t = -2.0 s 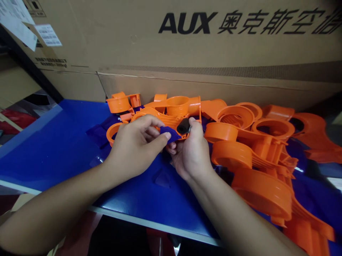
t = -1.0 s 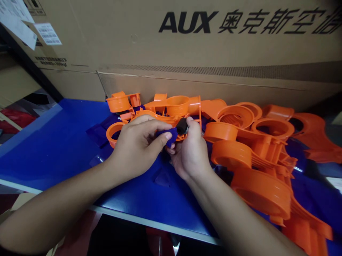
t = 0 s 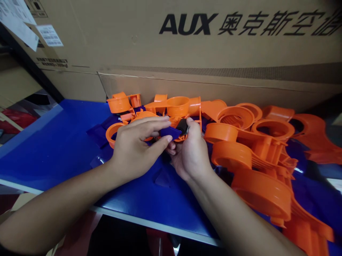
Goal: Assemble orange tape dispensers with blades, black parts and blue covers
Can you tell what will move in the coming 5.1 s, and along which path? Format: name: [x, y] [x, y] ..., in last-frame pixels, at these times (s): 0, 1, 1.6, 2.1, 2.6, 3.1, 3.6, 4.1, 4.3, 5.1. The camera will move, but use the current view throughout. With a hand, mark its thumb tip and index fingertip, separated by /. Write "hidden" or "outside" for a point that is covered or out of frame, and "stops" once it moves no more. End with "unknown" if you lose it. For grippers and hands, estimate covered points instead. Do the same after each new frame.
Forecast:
left hand: [166, 135]/[174, 123] [168, 136]/[177, 128] [168, 138]/[175, 122] [167, 138]/[176, 124] [171, 139]/[177, 124] [171, 141]/[173, 127] [172, 139]/[170, 128] [172, 137]/[171, 126] [171, 135]/[174, 124] [174, 134]/[173, 124]

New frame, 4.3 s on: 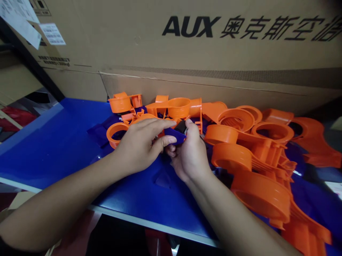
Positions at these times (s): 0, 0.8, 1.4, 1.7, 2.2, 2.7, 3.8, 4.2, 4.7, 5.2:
blue plastic cover: [175, 136] [171, 135] [169, 135] [168, 132] [170, 135] [174, 137] [174, 139] [174, 141] stops
left hand: [172, 136]/[176, 125] [175, 134]/[175, 125] [174, 133]/[166, 126] [171, 130]/[162, 124] [170, 133]/[165, 129] [171, 137]/[172, 131] [183, 142]/[172, 132] [182, 142]/[171, 136] [181, 142]/[171, 137] [179, 143]/[171, 137]

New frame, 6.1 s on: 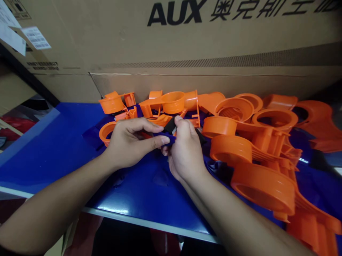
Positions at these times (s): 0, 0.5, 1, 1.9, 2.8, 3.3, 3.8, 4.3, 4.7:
left hand: [170, 140]/[164, 133] [168, 140]/[163, 131] [169, 140]/[167, 130] [168, 132]/[157, 128] [168, 131]/[158, 127] [167, 133]/[159, 130] [166, 135]/[162, 133] [164, 137]/[163, 134] [163, 135]/[164, 133]
right hand: [176, 114]/[177, 128] [180, 111]/[175, 121] [180, 111]/[174, 123] [178, 110]/[173, 122] [178, 111]/[174, 123] [178, 111]/[174, 123] [179, 111]/[174, 123] [176, 113]/[175, 128] [174, 115]/[174, 129]

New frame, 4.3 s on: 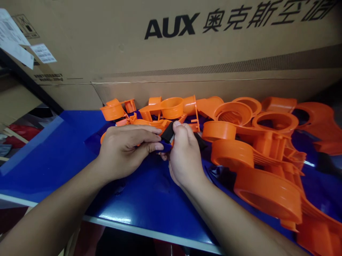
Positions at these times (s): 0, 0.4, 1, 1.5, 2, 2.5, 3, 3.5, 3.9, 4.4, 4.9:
blue plastic cover: [165, 147] [164, 148] [168, 141] [168, 140] [166, 140] [166, 140] [168, 144] [163, 144] stops
left hand: [163, 144]/[162, 141] [162, 142]/[163, 140] [170, 151]/[166, 143] [170, 150]/[167, 142] [167, 149]/[166, 139] [168, 148]/[165, 139] [167, 150]/[170, 140] [165, 144]/[165, 136] [163, 145]/[166, 137] [174, 153]/[169, 134] [175, 154]/[170, 131]

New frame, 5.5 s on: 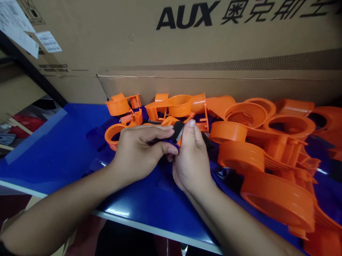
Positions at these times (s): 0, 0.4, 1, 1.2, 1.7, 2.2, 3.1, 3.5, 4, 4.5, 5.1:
blue plastic cover: [172, 144] [170, 135] [170, 137] [169, 136] [157, 122] [164, 134] [156, 139] [152, 136] [157, 130] [177, 134] [178, 137]
orange tape dispenser with blade: [167, 131] [169, 128] [167, 133] [167, 133] [162, 129] [156, 138] [169, 130] [167, 130] [167, 125] [172, 125] [172, 127]
left hand: [176, 146]/[177, 134] [174, 137]/[175, 124] [177, 147]/[179, 129] [175, 146]/[181, 129] [166, 123]/[167, 109] [164, 130]/[172, 118] [150, 99]/[168, 94] [143, 99]/[166, 90] [169, 137]/[162, 108] [185, 142]/[185, 123] [189, 143]/[183, 128]
right hand: [190, 116]/[178, 132] [190, 108]/[177, 125] [190, 108]/[178, 126] [188, 108]/[179, 127] [177, 108]/[170, 121] [169, 111]/[163, 121] [161, 126]/[166, 132] [161, 123]/[168, 130] [171, 117]/[176, 124] [185, 114]/[186, 119] [185, 117]/[186, 120]

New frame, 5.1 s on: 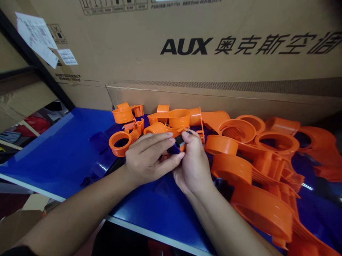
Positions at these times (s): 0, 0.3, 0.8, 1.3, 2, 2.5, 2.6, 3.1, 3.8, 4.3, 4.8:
blue plastic cover: [174, 148] [174, 148] [172, 150] [171, 146] [167, 145] [169, 148] [169, 148] [171, 147] [170, 147] [171, 147] [170, 150]
left hand: [184, 154]/[179, 141] [182, 154]/[178, 142] [180, 152]/[178, 142] [173, 154]/[177, 139] [171, 156]/[171, 138] [173, 157]/[178, 144] [172, 157]/[177, 145] [176, 158]/[178, 142] [180, 150]/[171, 142] [182, 153]/[170, 144] [183, 155]/[166, 146]
right hand: [181, 130]/[183, 133] [182, 130]/[183, 133] [183, 130]/[184, 133] [185, 129]/[182, 133] [183, 129]/[180, 134] [181, 130]/[181, 136] [181, 129]/[181, 136] [180, 130]/[181, 137] [178, 131]/[180, 138] [178, 131]/[178, 138] [176, 135]/[177, 141]

